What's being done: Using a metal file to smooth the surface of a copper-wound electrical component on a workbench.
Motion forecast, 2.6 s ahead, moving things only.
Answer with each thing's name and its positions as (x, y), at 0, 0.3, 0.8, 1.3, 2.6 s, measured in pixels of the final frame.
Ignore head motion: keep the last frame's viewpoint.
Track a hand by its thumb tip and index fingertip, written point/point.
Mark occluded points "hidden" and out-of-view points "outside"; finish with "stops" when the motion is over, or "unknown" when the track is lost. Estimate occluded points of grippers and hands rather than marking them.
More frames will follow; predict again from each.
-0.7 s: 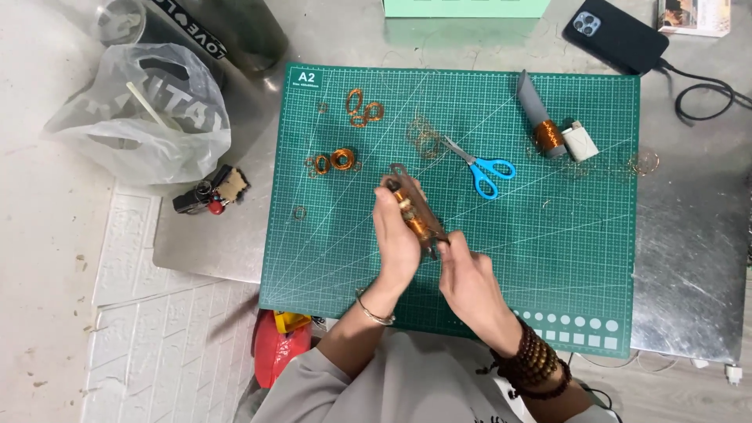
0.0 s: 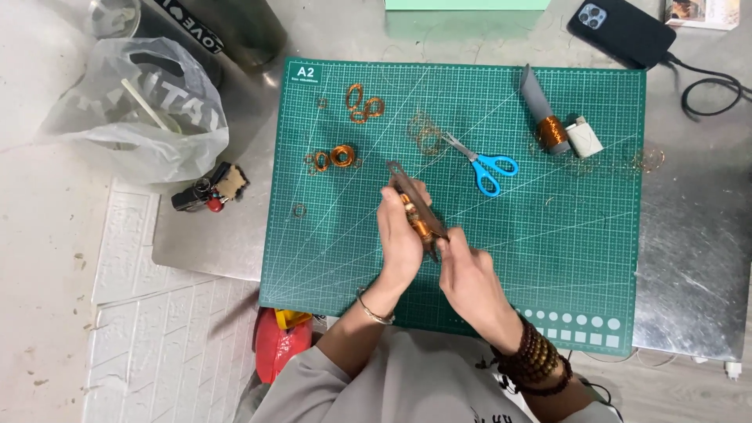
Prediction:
copper-wound electrical component: (414, 219) (413, 215) (415, 218) (415, 217) (395, 193)
left hand: (380, 194)/(428, 195) (376, 194)/(425, 193) (380, 199)/(432, 202) (381, 186)/(430, 193) (352, 172)/(402, 184)

